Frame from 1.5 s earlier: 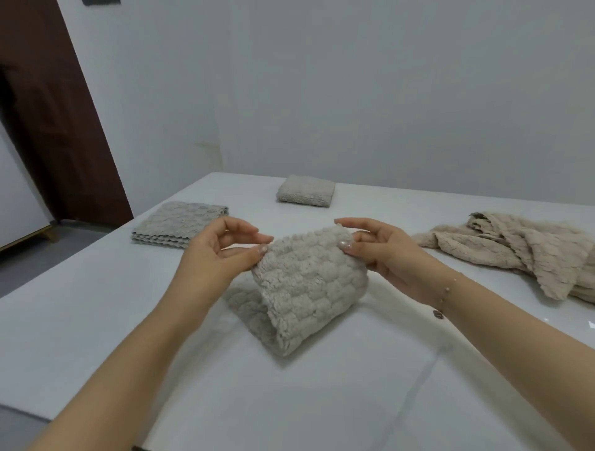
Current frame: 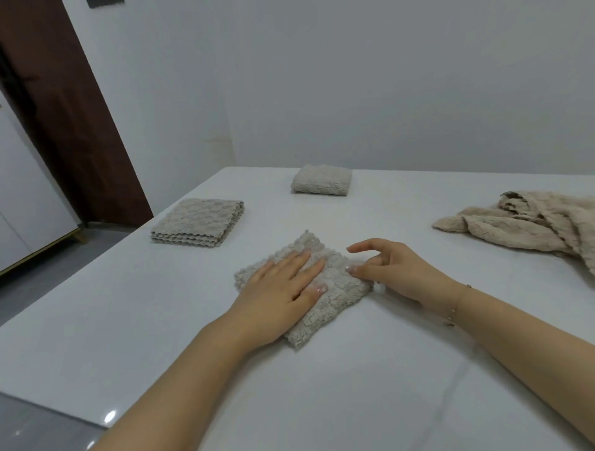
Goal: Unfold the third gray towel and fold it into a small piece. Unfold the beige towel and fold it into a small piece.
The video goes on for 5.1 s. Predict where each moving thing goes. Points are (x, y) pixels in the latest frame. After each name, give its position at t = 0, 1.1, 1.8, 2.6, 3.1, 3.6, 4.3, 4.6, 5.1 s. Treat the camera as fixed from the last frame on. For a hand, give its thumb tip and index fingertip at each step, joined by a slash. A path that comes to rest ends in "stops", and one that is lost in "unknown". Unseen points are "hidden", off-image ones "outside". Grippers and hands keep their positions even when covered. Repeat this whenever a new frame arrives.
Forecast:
gray textured towel: (307, 288) (308, 285) (266, 331) (268, 337) (265, 319) stops
beige checker-weave towel: (562, 219) (562, 219) (562, 219) (562, 219) (562, 219) (562, 219) (562, 219) (587, 230) (554, 216)
left hand: (323, 285)/(328, 254) (282, 244)/(274, 230) (227, 314)/(208, 325) (312, 347)/(308, 294) (368, 280)/(360, 243) (545, 251)/(524, 224) (587, 228)/(567, 222) outside/(588, 237) (525, 224)/(526, 238)
right hand: (346, 268)/(345, 253) (355, 255)/(367, 278) (307, 304)/(318, 290) (325, 297)/(336, 308) (399, 286)/(387, 269) outside/(585, 241) outside outside outside

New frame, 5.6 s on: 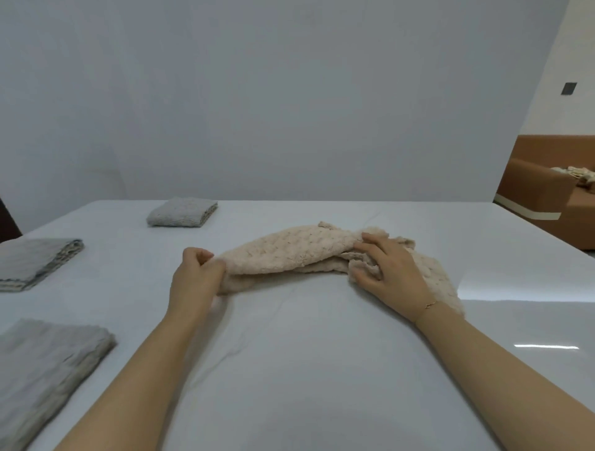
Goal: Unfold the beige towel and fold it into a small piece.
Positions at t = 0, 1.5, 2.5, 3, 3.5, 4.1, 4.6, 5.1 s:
beige checker-weave towel: (288, 251) (311, 297) (318, 228) (304, 210) (296, 209) (287, 223) (283, 385) (293, 371)
left hand: (222, 263)/(214, 258) (263, 279)/(255, 278) (241, 184)/(244, 194) (223, 124)/(228, 125) (196, 119)/(212, 121) (168, 160)/(187, 163) (126, 447)/(164, 396) (190, 332)/(191, 348)
right hand: (354, 267)/(355, 251) (294, 260)/(323, 257) (373, 138)/(363, 150) (403, 119)/(392, 124) (393, 121)/(383, 125) (399, 161)/(377, 162) (408, 362)/(403, 385) (376, 314)/(385, 333)

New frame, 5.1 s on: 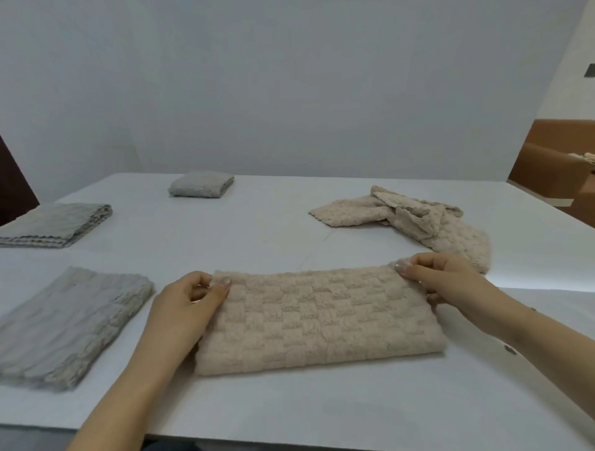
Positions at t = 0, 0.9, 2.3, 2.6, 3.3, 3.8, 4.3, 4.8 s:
beige checker-weave towel: (316, 318) (313, 313) (316, 306) (314, 307) (368, 302) (353, 298) (372, 296) (385, 299)
left hand: (226, 277)/(227, 291) (234, 273)/(224, 290) (218, 305)/(208, 279) (242, 313)/(215, 324) (383, 298)/(368, 288) (335, 337)/(350, 315) (337, 342)/(356, 315) (351, 279)/(357, 265)
right hand: (394, 267)/(402, 284) (380, 259)/(390, 277) (388, 291)/(384, 262) (383, 290)/(366, 274) (396, 260)/(374, 283) (350, 265)/(369, 283) (390, 267)/(395, 278) (415, 258)/(420, 282)

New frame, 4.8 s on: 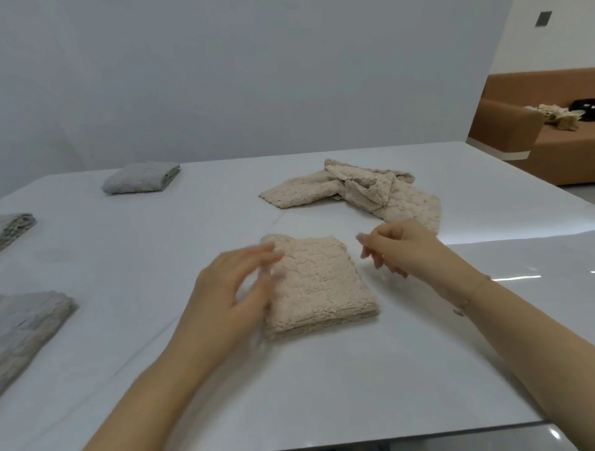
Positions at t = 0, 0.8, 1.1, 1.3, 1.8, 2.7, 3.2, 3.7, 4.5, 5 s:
beige checker-weave towel: (318, 284) (319, 285) (315, 287) (314, 286) (318, 280) (313, 281) (315, 280) (313, 287) (316, 280) (292, 185)
left hand: (278, 267)/(289, 250) (285, 243)/(280, 257) (288, 242)/(260, 266) (289, 254)/(254, 267) (315, 328)/(313, 283) (290, 328)/(319, 276) (307, 314)/(324, 272) (296, 278)/(291, 242) (281, 252)/(270, 262) (265, 151)/(256, 151)
right hand: (356, 233)/(363, 257) (351, 262)/(365, 271) (341, 267)/(360, 273) (339, 263)/(356, 267) (346, 254)/(382, 284) (342, 272)/(383, 284) (348, 277)/(368, 271) (342, 278)/(330, 244) (338, 260)/(339, 240) (309, 169)/(313, 163)

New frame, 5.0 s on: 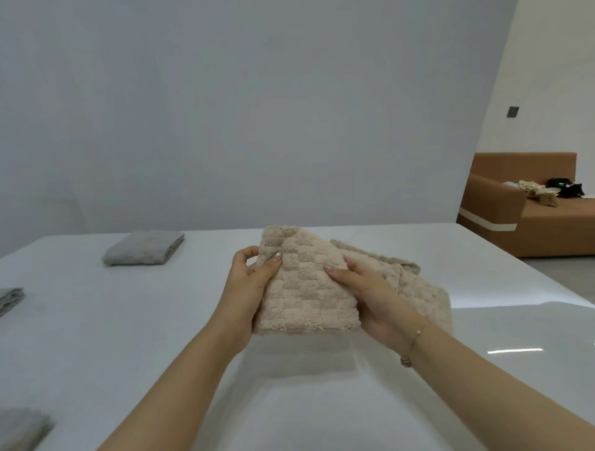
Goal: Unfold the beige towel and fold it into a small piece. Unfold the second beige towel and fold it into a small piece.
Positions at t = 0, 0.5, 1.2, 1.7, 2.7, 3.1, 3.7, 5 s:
beige checker-weave towel: (305, 284) (295, 220) (333, 241) stops
beige bobble-textured towel: (309, 279) (309, 279) (309, 279) (309, 279) (309, 279) (313, 294) (272, 297) (251, 297)
crumpled beige towel: (414, 284) (414, 284) (414, 284) (414, 284) (414, 284) (391, 307) (385, 301) (400, 300)
left hand: (281, 253)/(270, 248) (290, 208)/(273, 205) (325, 236)/(316, 235) (316, 235)/(310, 233) (294, 272)/(290, 268) (284, 290)/(287, 296) (210, 297)/(212, 303) (210, 302)/(210, 315)
right hand: (323, 272)/(324, 257) (333, 243)/(335, 239) (324, 297)/(313, 283) (322, 296)/(313, 282) (328, 281)/(322, 270) (353, 267)/(347, 261) (373, 301)/(362, 264) (271, 316)/(268, 297)

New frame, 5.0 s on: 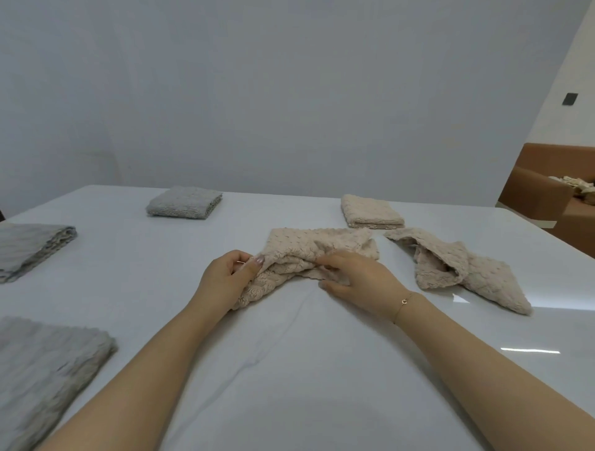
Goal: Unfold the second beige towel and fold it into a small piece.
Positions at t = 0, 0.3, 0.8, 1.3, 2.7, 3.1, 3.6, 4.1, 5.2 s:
beige bobble-textured towel: (302, 256) (295, 257) (314, 232) (317, 223) (314, 221) (314, 313) (317, 374) (309, 337) (306, 334)
left hand: (260, 256)/(258, 269) (251, 250)/(252, 262) (236, 233)/(241, 230) (236, 112)/(250, 131) (224, 174)/(234, 172) (199, 367)/(214, 375) (191, 399)/(196, 422) (231, 293)/(224, 316) (225, 288)/(220, 295)
right hand: (320, 277)/(315, 258) (335, 260)/(337, 264) (399, 175)/(394, 196) (446, 157)/(428, 156) (438, 209)/(428, 207) (473, 365)/(464, 370) (493, 397)/(482, 404) (391, 293)/(396, 306) (376, 279)/(388, 284)

